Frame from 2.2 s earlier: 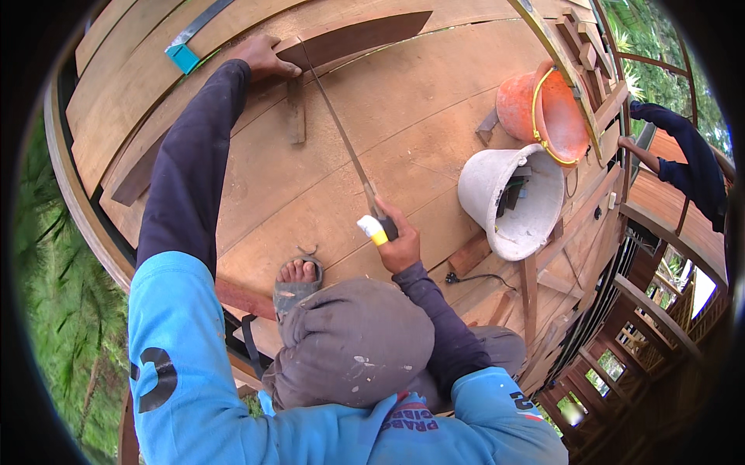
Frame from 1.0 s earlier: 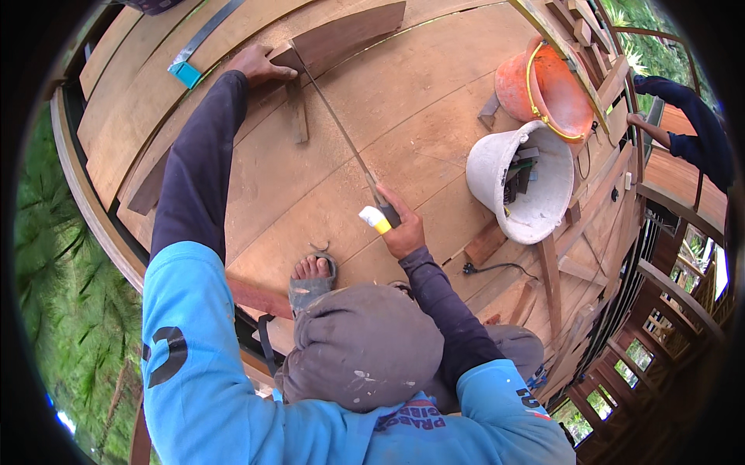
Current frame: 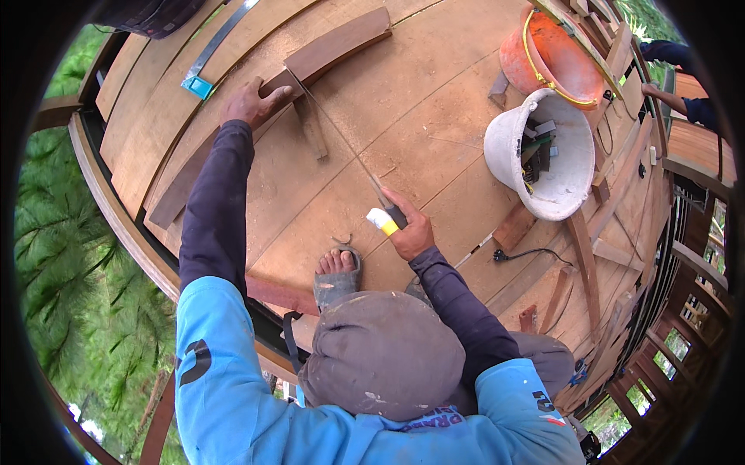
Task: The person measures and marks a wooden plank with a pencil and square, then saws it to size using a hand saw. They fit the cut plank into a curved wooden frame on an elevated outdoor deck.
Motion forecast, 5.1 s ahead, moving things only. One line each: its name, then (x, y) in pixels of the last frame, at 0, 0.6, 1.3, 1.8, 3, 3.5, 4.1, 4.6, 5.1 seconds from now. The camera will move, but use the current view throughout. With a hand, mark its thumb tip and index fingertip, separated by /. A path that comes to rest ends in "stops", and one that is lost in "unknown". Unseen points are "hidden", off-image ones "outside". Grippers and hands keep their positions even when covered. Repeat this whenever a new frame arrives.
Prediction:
hand saw: (354, 153) (342, 151) (323, 135) (412, 123) (403, 148) (399, 150) (403, 150) (401, 152) (410, 180)
long dark wooden plank: (207, 149) (202, 142) (194, 148) (209, 154) (234, 186) (234, 186) (234, 192) (239, 178) (63, 157)
short dark wooden offcut: (338, 44) (339, 44) (340, 45) (341, 53) (311, 61) outside outside stops
left hand: (289, 89)/(261, 85) (276, 103)/(261, 77) (273, 104)/(262, 80) (285, 123)/(267, 94) (318, 99)/(312, 94) unknown
right hand: (377, 219)/(386, 189) (366, 223)/(374, 194) (362, 212)/(373, 178) (419, 201)/(430, 177) (377, 220)/(379, 202) (375, 219)/(379, 198) (373, 223)/(382, 202) (379, 225)/(383, 202) (454, 272)/(450, 250)

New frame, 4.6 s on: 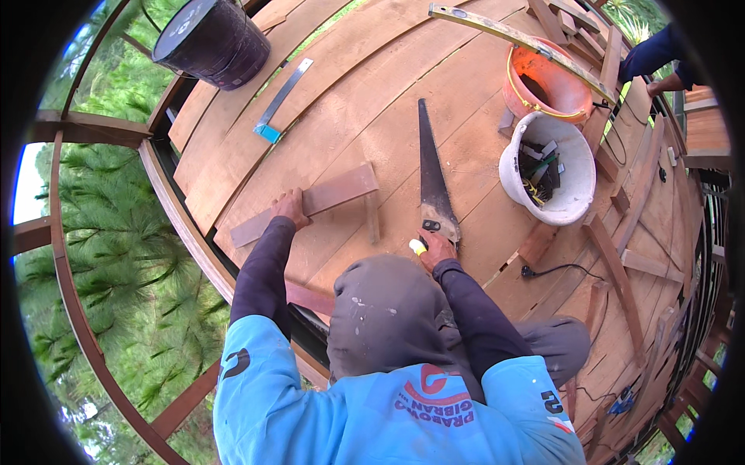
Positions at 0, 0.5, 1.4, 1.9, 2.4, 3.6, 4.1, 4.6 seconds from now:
long dark wooden plank: (305, 203) (222, 135) hidden hidden hidden hidden hidden hidden
left hand: (311, 221)/(301, 196) (267, 141)/(237, 130) unknown
right hand: (419, 248)/(421, 229) (474, 272)/(470, 254) (650, 390)/(607, 388) (157, 157)/(181, 188) unknown

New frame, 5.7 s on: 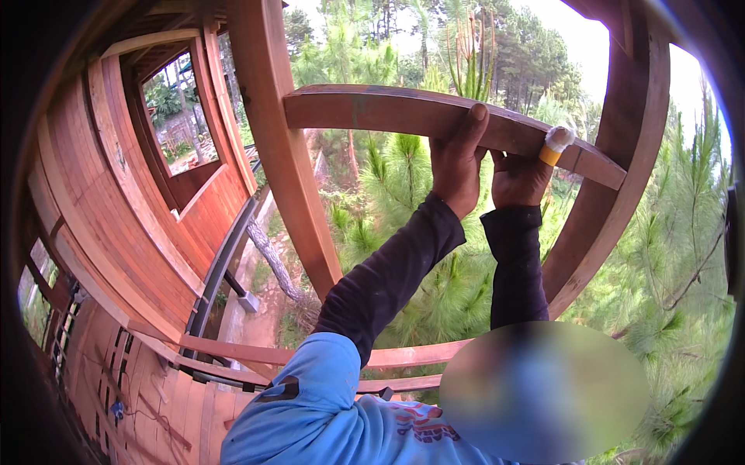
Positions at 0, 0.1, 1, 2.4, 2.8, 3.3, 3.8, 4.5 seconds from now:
long dark wooden plank: (460, 120) (465, 119) (488, 165) (443, 88) (452, 101) (455, 134) (453, 78) (453, 64)
left hand: (475, 111)/(467, 104) (478, 121)/(471, 111) (439, 166)/(441, 110) (474, 102)/(459, 84) (475, 121)/(471, 105) (433, 142)/(434, 122) (445, 77)/(450, 70) (445, 65)/(450, 62)
right hand: (558, 142)/(533, 121) (556, 148)/(537, 125) (566, 188)/(549, 148) (582, 93)/(540, 66) (586, 103)/(546, 73) (556, 125)/(522, 107) (575, 86)/(533, 67) (568, 66)/(525, 50)

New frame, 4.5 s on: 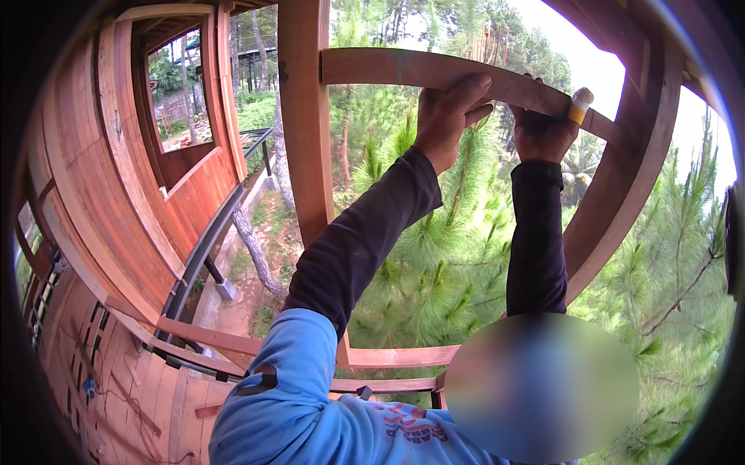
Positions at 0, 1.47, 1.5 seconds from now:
left hand: (475, 79)/(478, 77) (477, 96)/(476, 89) (479, 94)/(477, 87)

